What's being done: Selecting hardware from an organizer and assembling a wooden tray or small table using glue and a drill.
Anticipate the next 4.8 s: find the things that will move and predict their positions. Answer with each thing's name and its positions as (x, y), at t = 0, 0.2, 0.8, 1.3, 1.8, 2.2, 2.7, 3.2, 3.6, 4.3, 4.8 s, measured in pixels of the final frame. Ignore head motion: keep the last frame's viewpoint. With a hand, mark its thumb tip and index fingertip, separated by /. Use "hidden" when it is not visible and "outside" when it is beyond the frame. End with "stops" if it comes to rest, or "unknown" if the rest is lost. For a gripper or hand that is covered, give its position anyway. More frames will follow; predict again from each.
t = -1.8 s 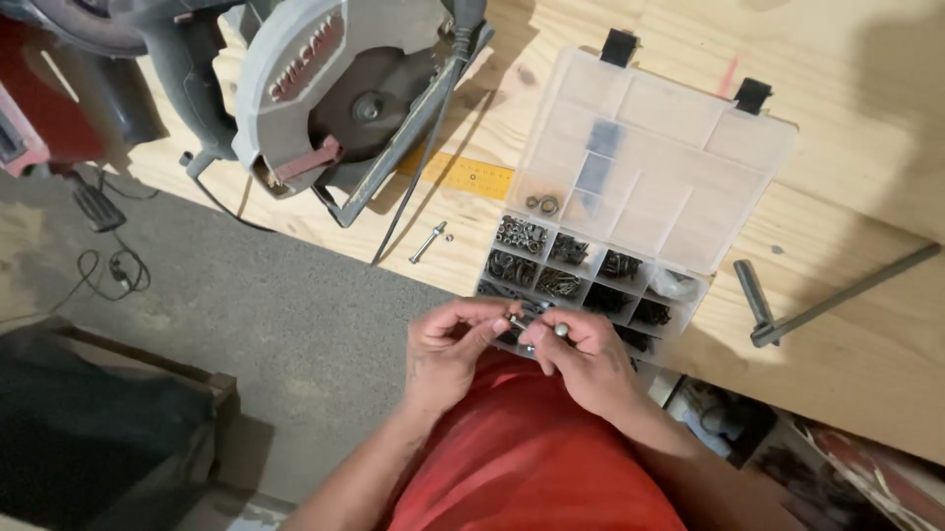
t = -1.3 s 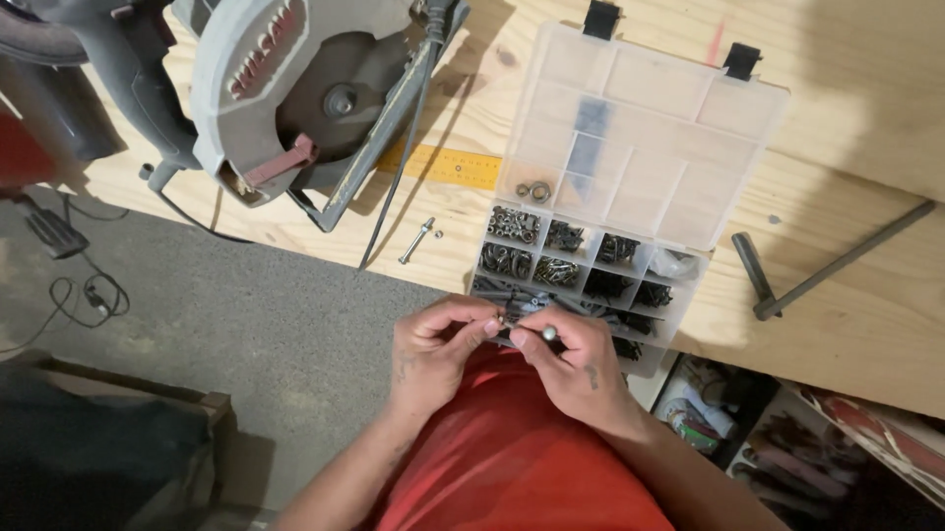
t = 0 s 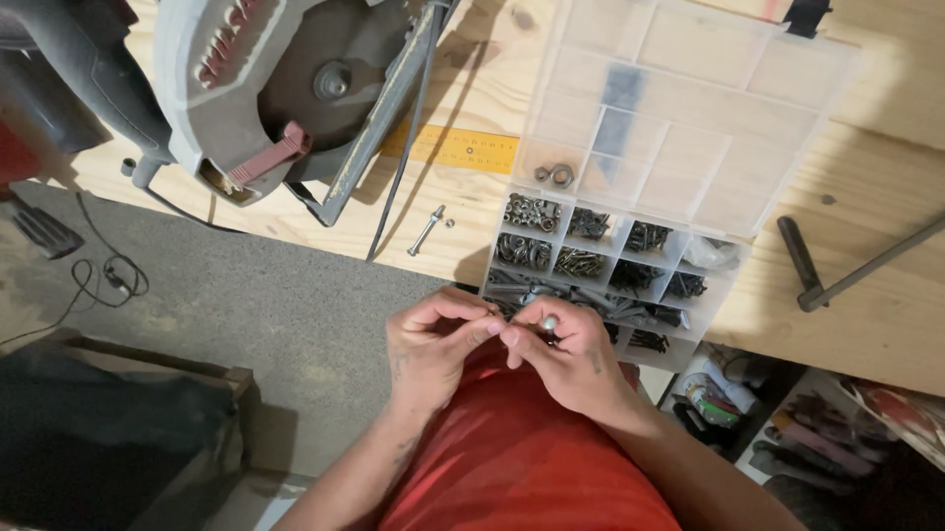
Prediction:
steel bolt: (508, 326) (514, 327) (515, 317) (513, 314) (517, 315) (510, 319) (504, 319) (472, 325) hidden hidden hidden
steel bolt: (549, 324) (552, 320) (565, 309) (558, 316) (559, 325) (554, 330) (543, 329) (514, 331) (553, 321) (626, 304) (648, 292)
small steel nut: hidden hidden (508, 306) (505, 303) (513, 306) (505, 311) (499, 316) (462, 320) hidden hidden hidden
left hand: (504, 324)/(486, 313) (514, 324)/(499, 312) (502, 319)/(495, 312) (498, 312)/(487, 315) (510, 318)/(499, 310) (508, 333)/(502, 262) (491, 321)/(483, 258) (486, 341)/(462, 263) (474, 256)/(464, 243) (529, 259)/(499, 231) (539, 250)/(518, 231)
right hand: (499, 327)/(506, 344) (519, 310)/(521, 363) (512, 317)/(516, 329) (507, 320)/(516, 333) (518, 315)/(521, 361) (516, 321)/(514, 365) (509, 320)/(498, 358) (482, 326)/(481, 366) (533, 303)/(500, 303) (609, 286)/(580, 267) (656, 282)/(624, 269)

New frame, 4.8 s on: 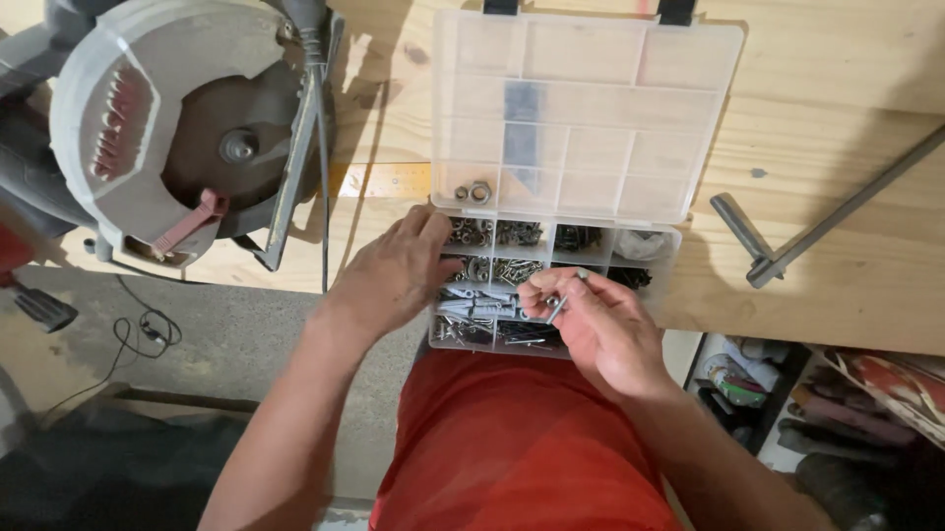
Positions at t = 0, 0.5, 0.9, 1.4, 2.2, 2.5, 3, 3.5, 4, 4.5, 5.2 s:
steel bolt: (565, 298) (543, 298) (544, 295) (526, 293) (471, 336) (455, 341) (443, 357) (436, 362) (460, 352) (467, 352) (582, 279)
left hand: (464, 270)/(446, 254) (431, 263)/(436, 263) (431, 263)/(443, 249) (444, 292)/(449, 284) (444, 343)/(435, 330) (440, 354)/(429, 337) (424, 365)/(415, 352) (423, 368)/(421, 354) (448, 347)/(436, 351) (456, 359)/(452, 344) (429, 235)/(445, 245)
right hand: (571, 287)/(540, 278) (545, 293)/(529, 279) (544, 294)/(538, 284) (542, 299)/(528, 290) (487, 344)/(479, 333) (480, 344)/(473, 340) (463, 374)/(452, 359) (458, 368)/(451, 403) (478, 356)/(462, 343) (480, 358)/(487, 384) (579, 277)/(576, 277)

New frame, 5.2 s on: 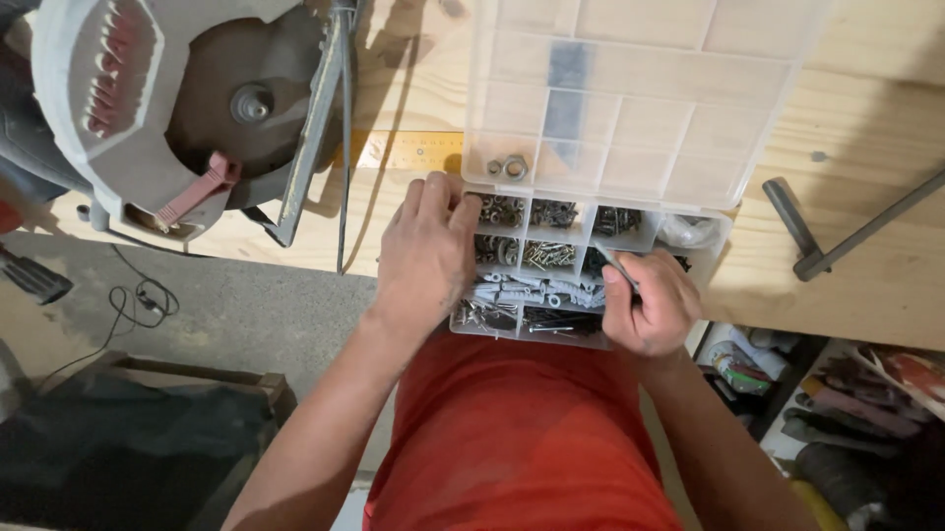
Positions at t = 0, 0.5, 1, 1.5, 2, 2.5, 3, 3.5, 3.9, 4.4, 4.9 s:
left hand: (453, 214)/(471, 225) (454, 266)/(486, 221) (437, 246)/(470, 213) (444, 240)/(481, 225) (474, 213)/(492, 219) (473, 221)/(468, 215) (478, 229)/(493, 236) (487, 206)/(488, 219) (488, 213)/(501, 219) (463, 182)/(501, 161) (454, 182)/(485, 165)

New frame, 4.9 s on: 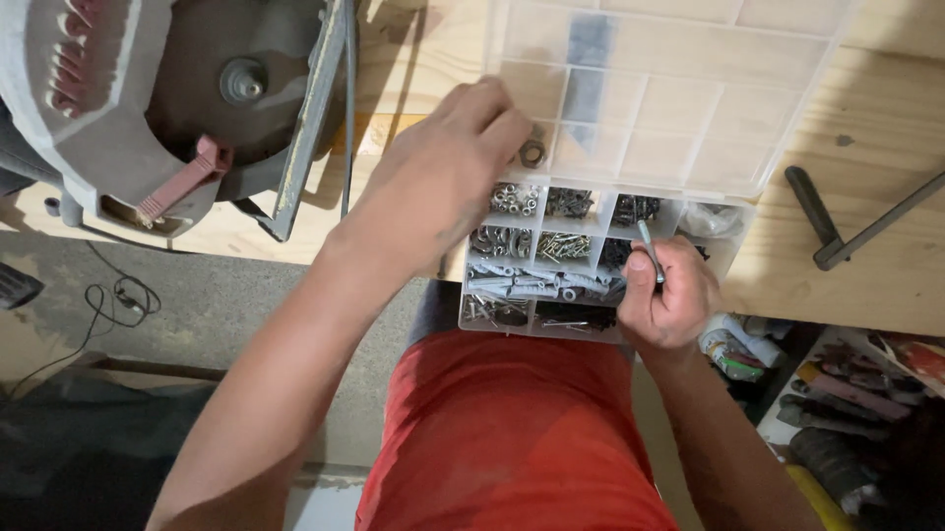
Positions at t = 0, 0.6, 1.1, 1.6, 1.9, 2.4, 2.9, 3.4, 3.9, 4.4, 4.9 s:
left hand: (473, 167)/(509, 148) (503, 268)/(491, 221) (504, 278)/(515, 214) (502, 275)/(507, 211) (491, 266)/(482, 234) (508, 257)/(489, 232) (506, 265)/(509, 201) (500, 282)/(479, 219) (547, 274)/(488, 212) (533, 263)/(502, 215) (534, 261)/(509, 202)
right hand: (642, 256)/(637, 250) (631, 249)/(626, 244) (629, 250)/(624, 246) (628, 246)/(623, 245) stops

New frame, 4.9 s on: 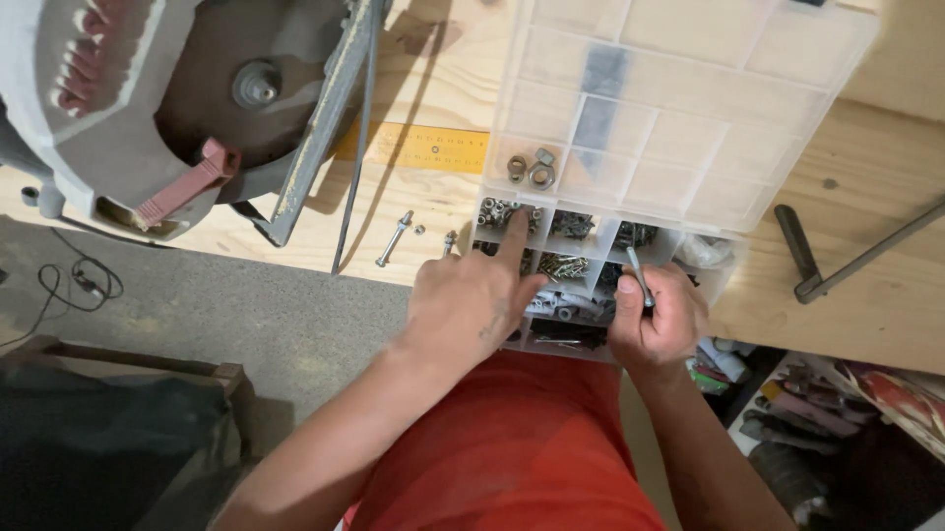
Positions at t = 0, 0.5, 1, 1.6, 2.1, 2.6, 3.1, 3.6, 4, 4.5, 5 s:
left hand: (541, 288)/(517, 225) (550, 298)/(510, 229) (554, 291)/(496, 227) (537, 288)/(483, 216) (533, 293)/(480, 239) (539, 320)/(512, 248) (484, 293)/(488, 243) (468, 266)/(461, 251) (471, 234)/(475, 231) (459, 237)/(454, 246) (469, 248)/(487, 256)

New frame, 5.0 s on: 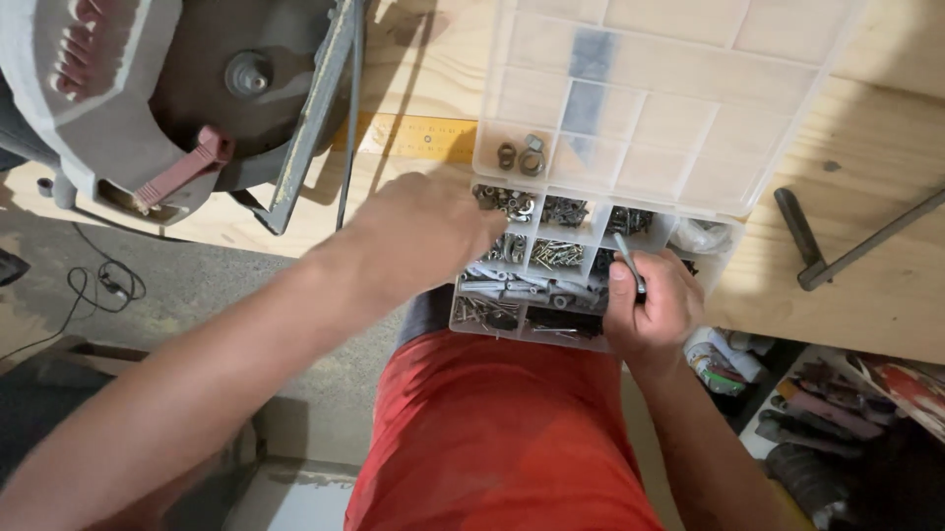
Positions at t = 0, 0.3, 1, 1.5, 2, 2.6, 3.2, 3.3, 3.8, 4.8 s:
steel bolt: (629, 263) (606, 272) (578, 293) (587, 300) (592, 310) (562, 338) (515, 342) (515, 343) (521, 334) (525, 350)
small steel nut: hidden hidden hidden hidden hidden hidden (496, 341) (496, 345) (486, 325) hidden
left hand: (449, 231)/(468, 241) (419, 279)/(454, 289) (496, 302)/(506, 264) (500, 274)/(501, 270) (500, 253)/(505, 261) (516, 337)/(520, 334) (501, 347)/(500, 347) (502, 350)/(499, 349) (489, 331)/(482, 328) (470, 349)/(471, 332)
right hand: (617, 263)/(617, 259) (599, 268)/(594, 249) (581, 295)/(570, 276) (583, 303)/(574, 289) (594, 311)/(585, 299) (572, 354)/(561, 341) (531, 350)/(524, 347) (532, 351)/(533, 350) (526, 335)/(526, 349) (536, 382)/(525, 364)

